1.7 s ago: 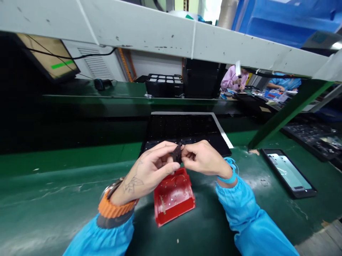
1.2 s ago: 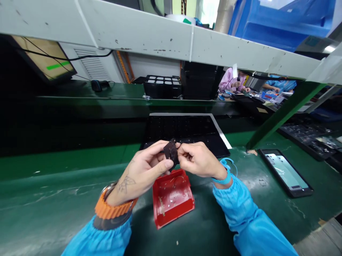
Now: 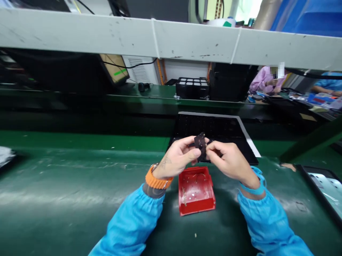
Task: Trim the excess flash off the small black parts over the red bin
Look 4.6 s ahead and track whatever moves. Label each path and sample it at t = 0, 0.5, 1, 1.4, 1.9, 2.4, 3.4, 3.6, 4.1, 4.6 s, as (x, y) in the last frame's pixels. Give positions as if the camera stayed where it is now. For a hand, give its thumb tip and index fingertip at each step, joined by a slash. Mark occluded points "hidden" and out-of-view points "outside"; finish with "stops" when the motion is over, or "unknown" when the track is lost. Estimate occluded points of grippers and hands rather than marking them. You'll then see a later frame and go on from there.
small flat black plastic part: (200, 146) (207, 154) (209, 157) (207, 156) (207, 157) (207, 156) (209, 159) (209, 159) (204, 160) (205, 162)
left hand: (202, 151)/(208, 141) (213, 161)/(217, 154) (211, 167)/(212, 158) (210, 165)/(213, 158) (211, 166)/(213, 159) (211, 163)/(215, 157) (213, 169)/(213, 162) (213, 168)/(213, 162) (201, 160)/(215, 159) (206, 166)/(215, 162)
right hand: (209, 151)/(208, 156) (213, 146)/(209, 147) (215, 154)/(212, 153) (212, 150)/(211, 151) (212, 152)/(210, 152) (213, 150)/(210, 150) (213, 152)/(211, 154) (212, 152)/(213, 155) (213, 153)/(212, 152) (215, 154)/(212, 157)

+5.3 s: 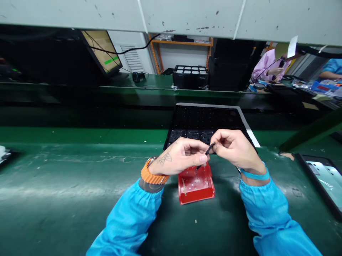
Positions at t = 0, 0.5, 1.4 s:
small flat black plastic part: (206, 154) (205, 153) (201, 143)
left hand: (211, 160)/(210, 157) (206, 153)/(214, 153) (199, 140)/(212, 142)
right hand: (212, 148)/(212, 149) (210, 147)/(213, 146) (208, 144)/(206, 138)

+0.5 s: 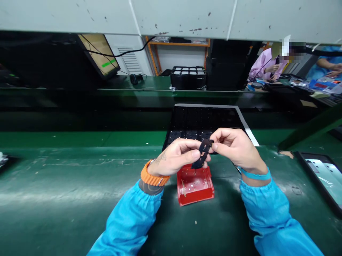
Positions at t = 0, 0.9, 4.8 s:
small flat black plastic part: (202, 154) (198, 143) (228, 146)
left hand: (203, 154)/(212, 153) (196, 141)/(209, 142) unknown
right hand: (208, 147)/(211, 146) (206, 144)/(204, 139) (216, 172)/(220, 179)

